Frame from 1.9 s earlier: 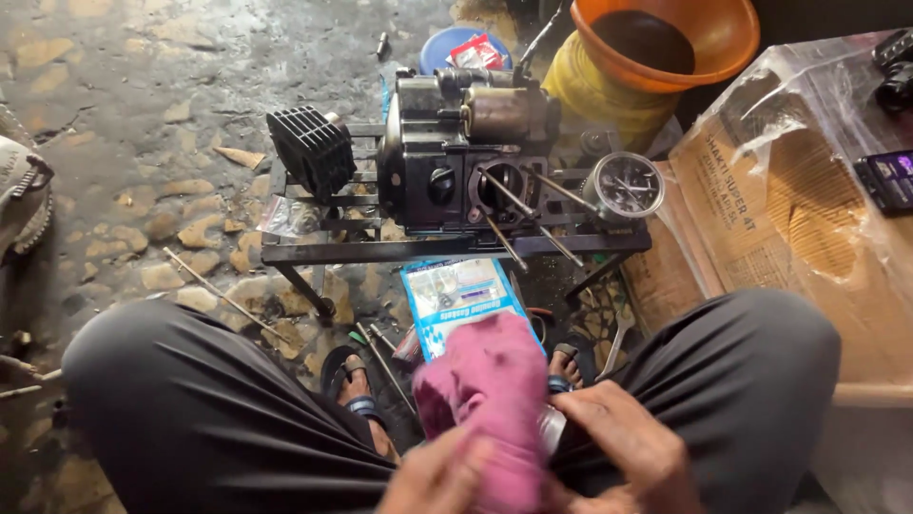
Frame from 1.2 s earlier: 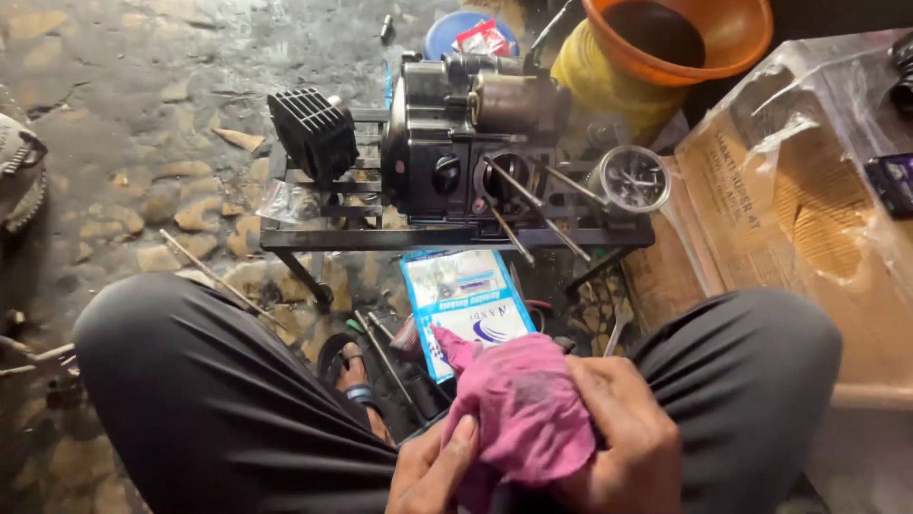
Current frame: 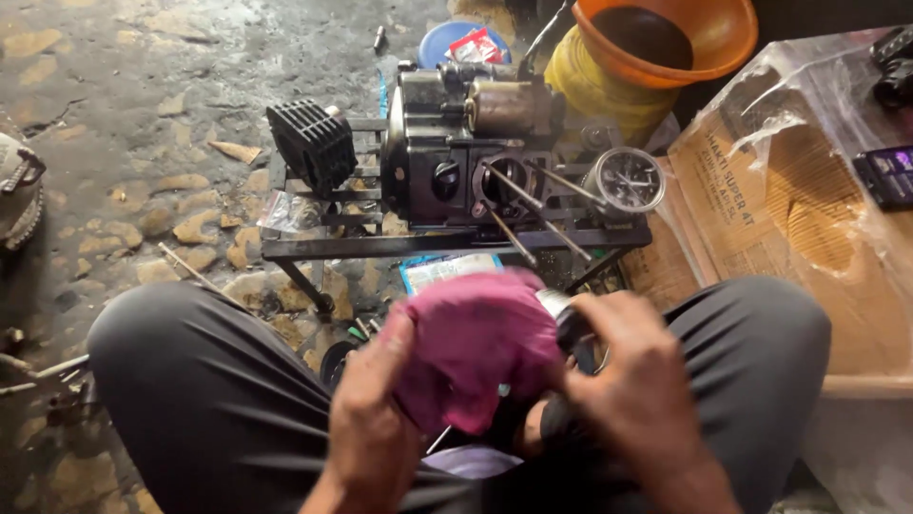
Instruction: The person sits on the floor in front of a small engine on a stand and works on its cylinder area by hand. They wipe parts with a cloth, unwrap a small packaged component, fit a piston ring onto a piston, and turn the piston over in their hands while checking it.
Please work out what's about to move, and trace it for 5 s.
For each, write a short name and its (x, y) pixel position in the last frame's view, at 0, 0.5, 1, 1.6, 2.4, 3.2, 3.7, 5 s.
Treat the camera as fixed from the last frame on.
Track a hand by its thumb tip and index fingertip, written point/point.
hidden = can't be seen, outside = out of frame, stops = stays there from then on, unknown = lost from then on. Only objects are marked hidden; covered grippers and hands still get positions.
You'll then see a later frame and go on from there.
silver metal piston: (573, 328) hidden hidden (561, 321) (581, 323) (533, 357) hidden (548, 408)
pink cloth rag: (474, 346) (485, 296) (523, 309) (498, 418) (517, 399) (576, 363) (527, 374) (509, 390)
left hand: (401, 311)/(465, 293) (547, 413)/(548, 343) (534, 398)/(536, 338) (473, 394)/(482, 363) (478, 330)/(524, 310) (474, 346)/(488, 324) (485, 332)/(498, 316) (515, 342)/(519, 331)
right hand: (547, 350)/(576, 300) (531, 385)/(559, 309) (540, 373)/(574, 304) (538, 356)/(569, 309) (587, 374)/(566, 313) (674, 414)/(666, 371) (550, 361)/(564, 336) (531, 452)/(554, 362)

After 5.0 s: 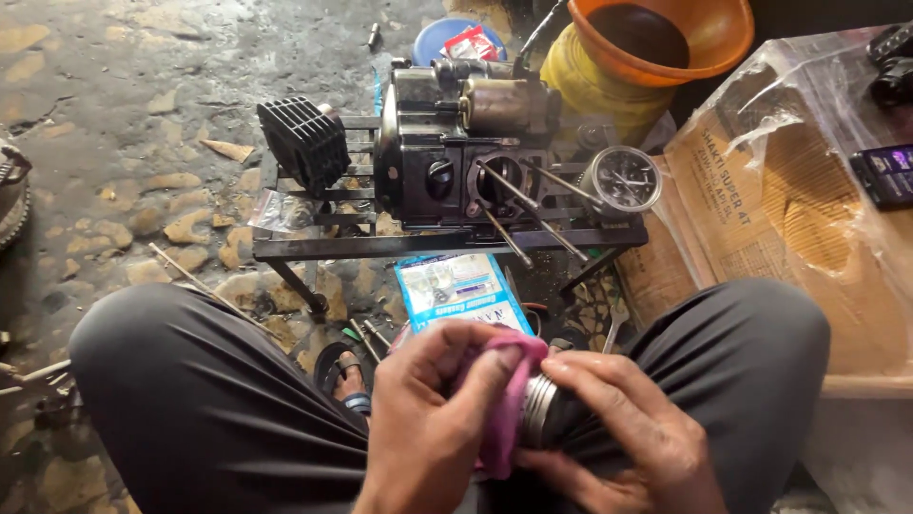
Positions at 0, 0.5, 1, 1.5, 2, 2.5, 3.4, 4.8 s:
silver metal piston: (545, 411) (574, 376) (598, 387) (557, 371) (562, 233) (558, 241) (572, 265) (581, 258)
pink cloth rag: (506, 393) (500, 352) (480, 350) stops
left hand: (511, 344)/(515, 333) (548, 388)/(547, 365) (503, 389)/(500, 380) (534, 408)/(541, 323) (541, 260)/(553, 181) (532, 266)/(544, 192) (541, 276)/(557, 221) (549, 283)/(583, 228)
right hand: (528, 456)/(551, 364) (568, 417)/(569, 351) (578, 442)/(623, 340) (582, 470)/(596, 313) (561, 312)/(590, 161) (559, 291)/(573, 212) (577, 317)/(582, 237) (587, 303)/(570, 244)

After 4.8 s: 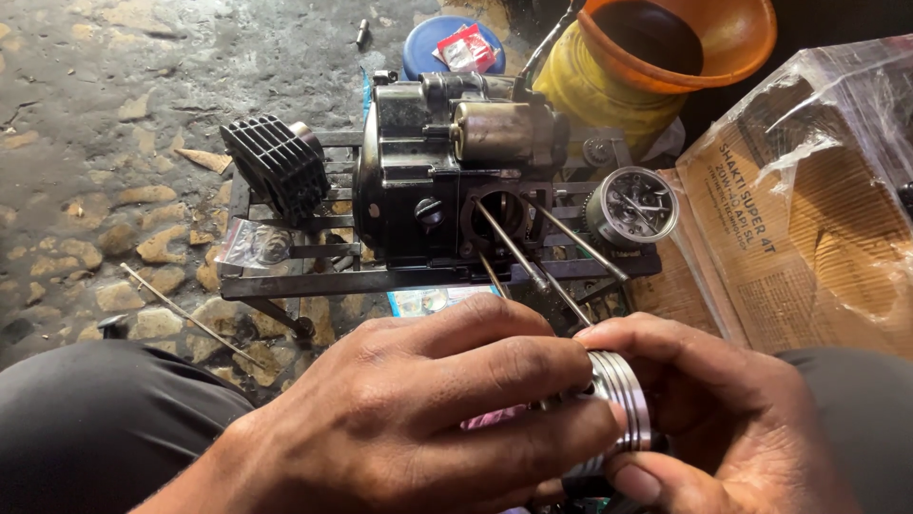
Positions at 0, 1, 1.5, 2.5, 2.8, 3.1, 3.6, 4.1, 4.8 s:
silver metal piston: (611, 407) (593, 385) (580, 382) (587, 384) (586, 372) (589, 379) (602, 400) (613, 410) (603, 404)
left hand: (571, 485)/(625, 412) (525, 424)/(576, 382) (563, 417)/(570, 363) (550, 391)/(539, 361) (564, 399)/(554, 371) (551, 357)/(549, 323) (587, 484)/(605, 343) (576, 490)/(603, 354) (582, 490)/(589, 344)
right hand: (617, 459)/(588, 343) (608, 453)/(596, 330) (573, 444)/(586, 328) (594, 446)/(590, 329) (580, 426)/(595, 315) (604, 443)/(602, 323) (607, 462)/(617, 321) (622, 466)/(613, 340) (652, 466)/(624, 317)

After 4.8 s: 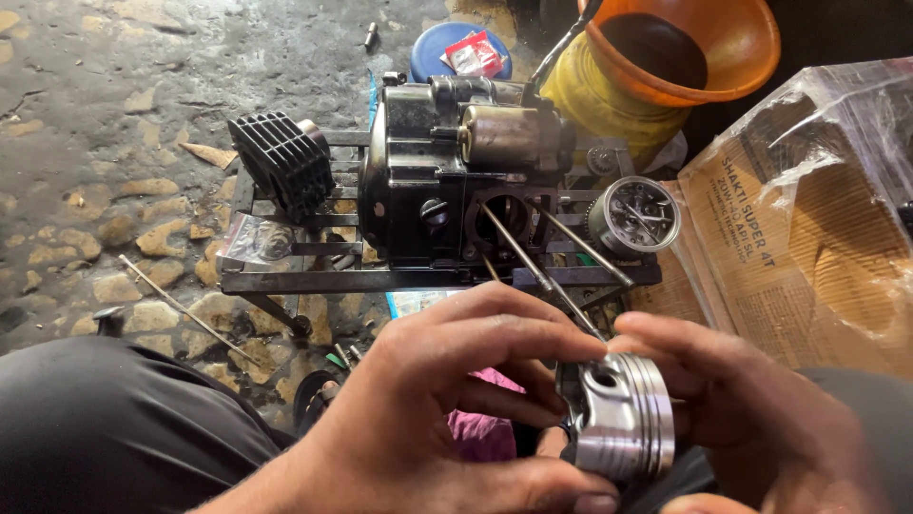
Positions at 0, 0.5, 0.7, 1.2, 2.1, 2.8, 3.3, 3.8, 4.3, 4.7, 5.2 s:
silver metal piston: (618, 417) (612, 406) (610, 405) (605, 397) (585, 393) (593, 383) (622, 416) (634, 418) (619, 430) (579, 382) (570, 365)
left hand: (600, 502)/(607, 357) (580, 460)/(576, 352) (585, 452)/(579, 355) (581, 396)/(579, 375) (561, 340)/(572, 414) (580, 406)/(568, 374) (595, 453)/(597, 382) (591, 456)/(639, 404) (599, 476)/(621, 385) (569, 410)/(565, 354) (555, 362)/(559, 341)
right hand: (664, 481)/(637, 332) (650, 473)/(636, 334) (646, 472)/(636, 330) (647, 451)/(622, 339) (642, 402)/(614, 367) (635, 444)/(611, 337) (656, 471)/(628, 347) (650, 464)/(638, 347) (674, 458)/(618, 355) (648, 419)/(605, 343) (623, 425)/(599, 342)

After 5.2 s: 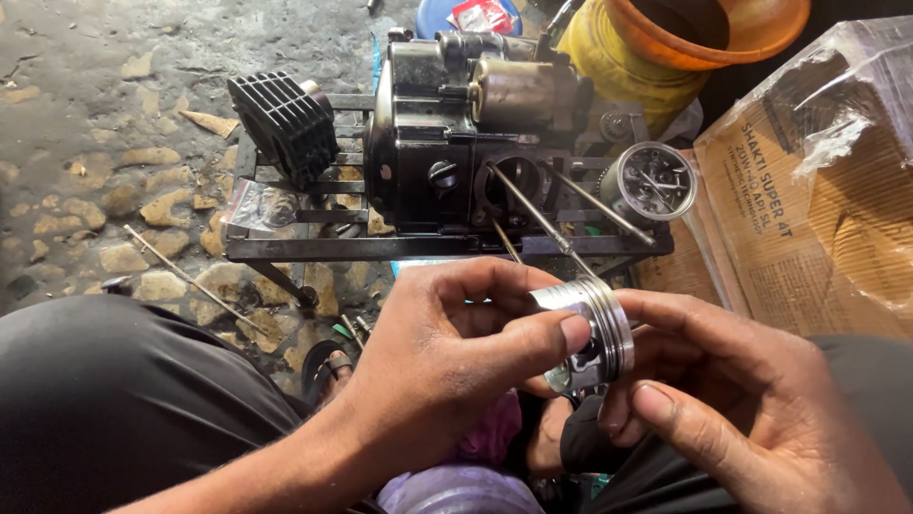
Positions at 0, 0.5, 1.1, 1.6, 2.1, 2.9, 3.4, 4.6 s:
silver metal piston: (585, 336) (590, 329) (600, 323) (603, 325) (603, 326) (599, 326) (608, 387) (653, 403)
left hand: (574, 331)/(574, 311) (574, 317)/(579, 307) (606, 352)/(590, 286) (610, 356)/(590, 292) (590, 340)/(587, 298) (547, 287)/(590, 324) (567, 316)/(570, 359) (624, 466)/(619, 370)
right hand: (639, 397)/(614, 314) (643, 388)/(622, 306) (656, 377)/(618, 291) (656, 382)/(621, 288) (652, 381)/(620, 291) (639, 391)/(619, 281) (611, 444)/(606, 318) (703, 461)/(665, 300)

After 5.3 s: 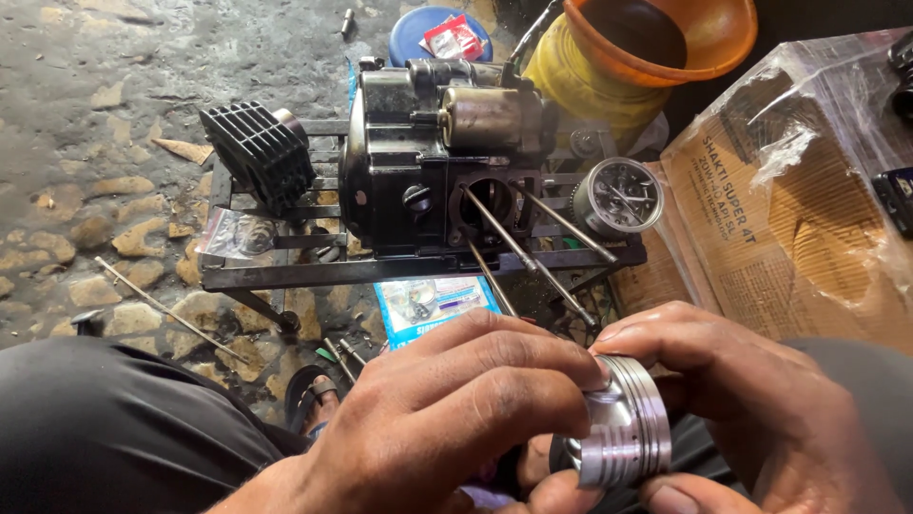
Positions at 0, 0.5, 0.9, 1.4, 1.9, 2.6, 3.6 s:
silver metal piston: (619, 423) (632, 433) (638, 446) (639, 449) (644, 441) (616, 435) (586, 411)
left hand: (588, 480)/(577, 404) (570, 497)/(637, 440) (550, 508)/(603, 450) (551, 509)/(614, 417) (563, 489)/(639, 471) (592, 503)/(549, 413) (560, 384)/(510, 382)
right hand: (646, 479)/(610, 345) (689, 455)/(607, 375) (701, 458)/(600, 405) (699, 461)/(606, 405) (706, 486)/(605, 381) (647, 500)/(621, 358) (610, 483)/(613, 348)

